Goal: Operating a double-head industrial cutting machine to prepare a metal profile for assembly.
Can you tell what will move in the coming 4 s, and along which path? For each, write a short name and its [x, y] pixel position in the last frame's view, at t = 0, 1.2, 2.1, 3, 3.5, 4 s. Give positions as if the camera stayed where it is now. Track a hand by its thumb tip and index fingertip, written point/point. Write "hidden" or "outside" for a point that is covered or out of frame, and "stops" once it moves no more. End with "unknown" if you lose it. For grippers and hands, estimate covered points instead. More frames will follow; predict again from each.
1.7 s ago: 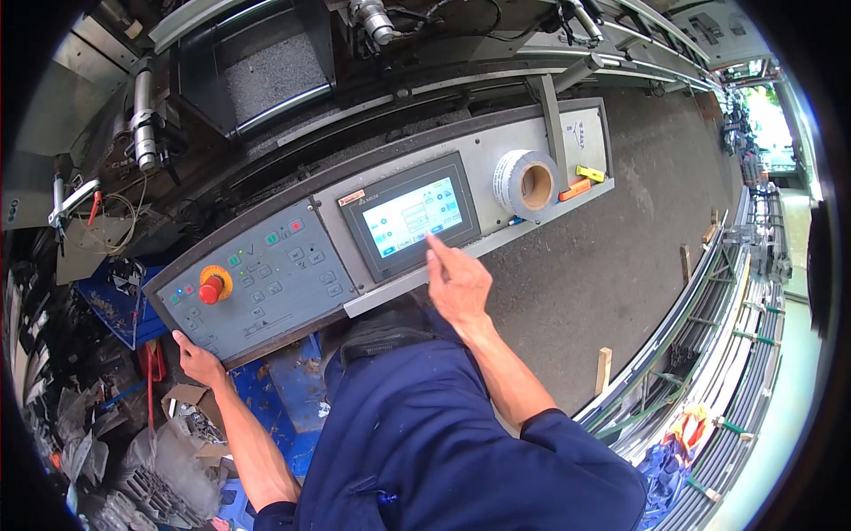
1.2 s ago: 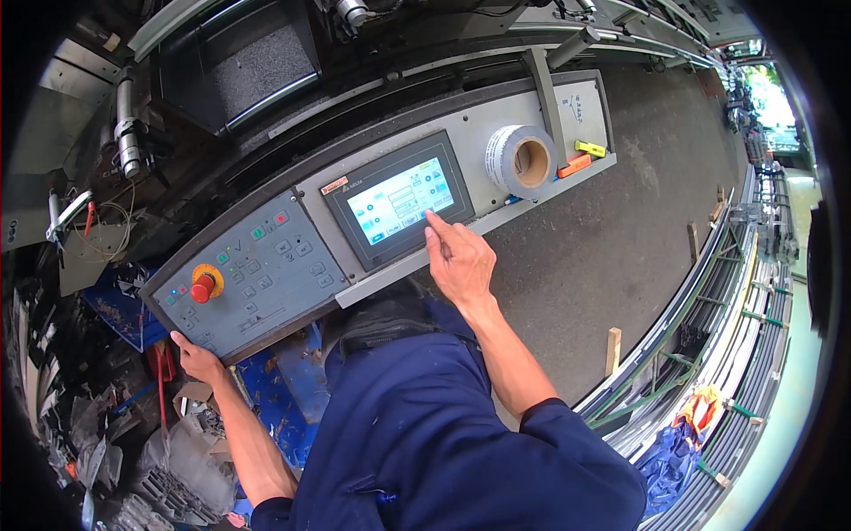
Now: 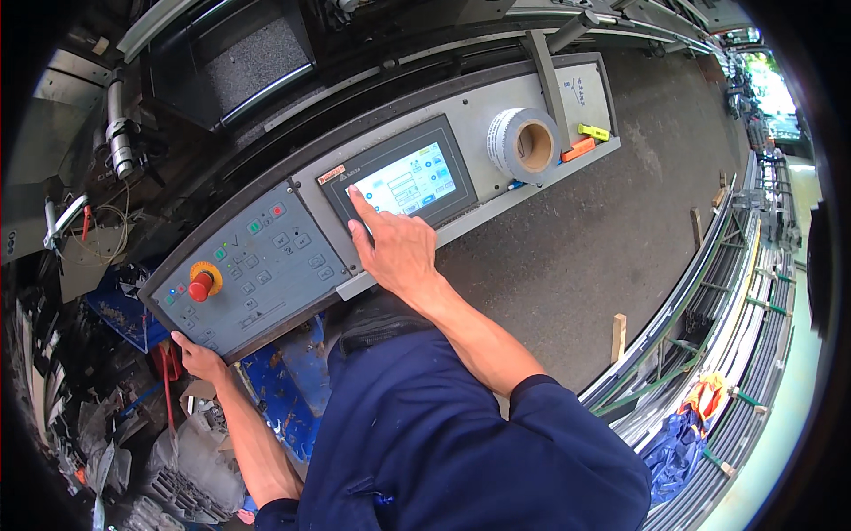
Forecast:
right hand: [356, 229]/[356, 190] [412, 232]/[421, 198] [432, 223]/[431, 211] [435, 211]/[434, 192] [433, 217]/[428, 196] [400, 227]/[394, 208]

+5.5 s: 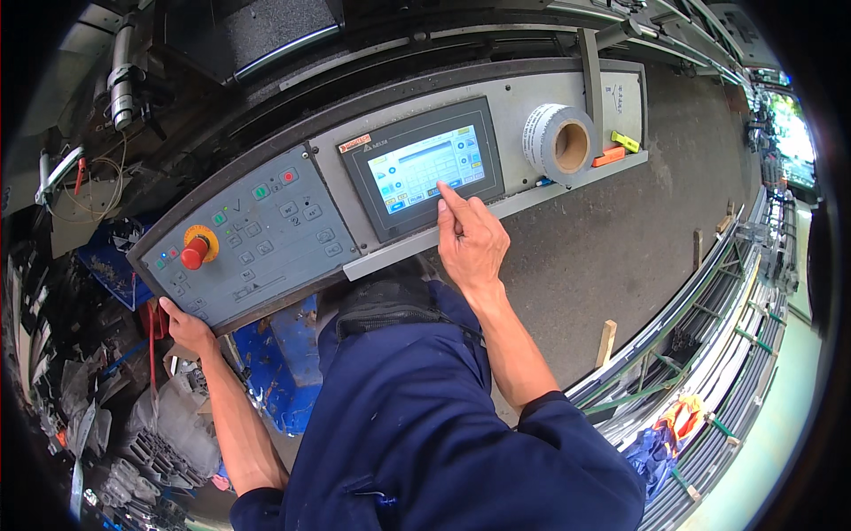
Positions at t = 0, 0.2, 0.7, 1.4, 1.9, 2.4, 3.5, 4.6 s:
right hand: [442, 209]/[440, 185] [422, 210]/[415, 186] [437, 218]/[431, 194] [443, 206]/[439, 181] [460, 196]/[458, 171] [460, 201]/[459, 175] [442, 209]/[437, 184] [458, 198]/[455, 173]

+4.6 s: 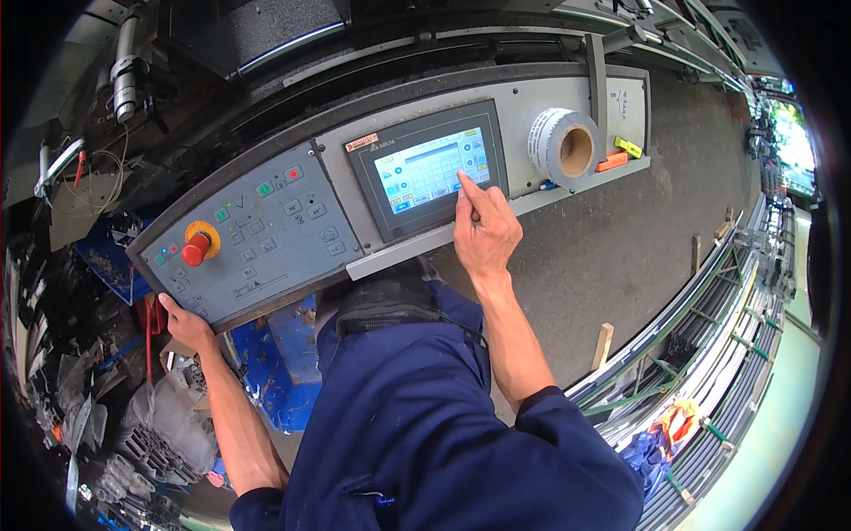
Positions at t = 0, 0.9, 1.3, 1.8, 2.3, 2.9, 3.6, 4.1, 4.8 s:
right hand: [463, 199]/[461, 175] [426, 205]/[420, 183] [433, 208]/[429, 184] [426, 207]/[421, 184] [452, 217]/[448, 196] [451, 208]/[447, 186] [435, 203]/[431, 180] [466, 214]/[464, 192] [464, 208]/[458, 183]

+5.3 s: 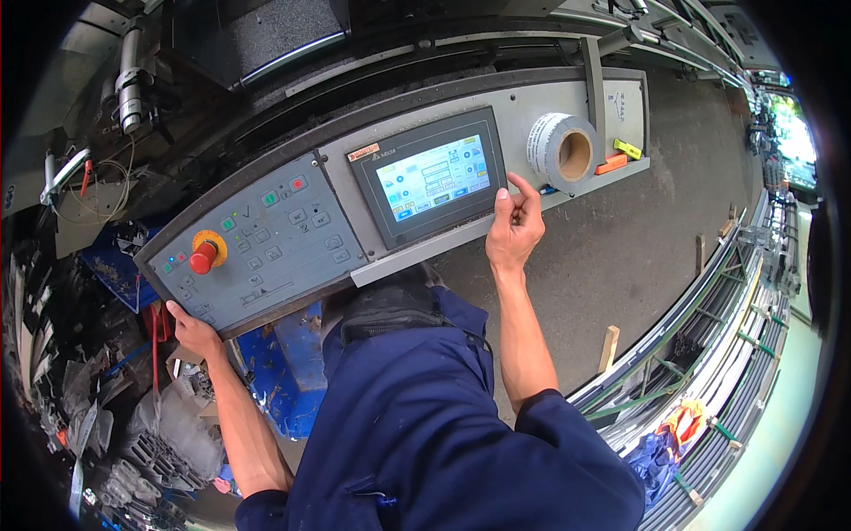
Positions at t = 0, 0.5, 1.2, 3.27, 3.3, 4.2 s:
right hand: [503, 191]/[509, 177] [481, 203]/[487, 186] [454, 214]/[456, 194] [439, 211]/[435, 188] [438, 211]/[434, 189] [461, 198]/[458, 177]

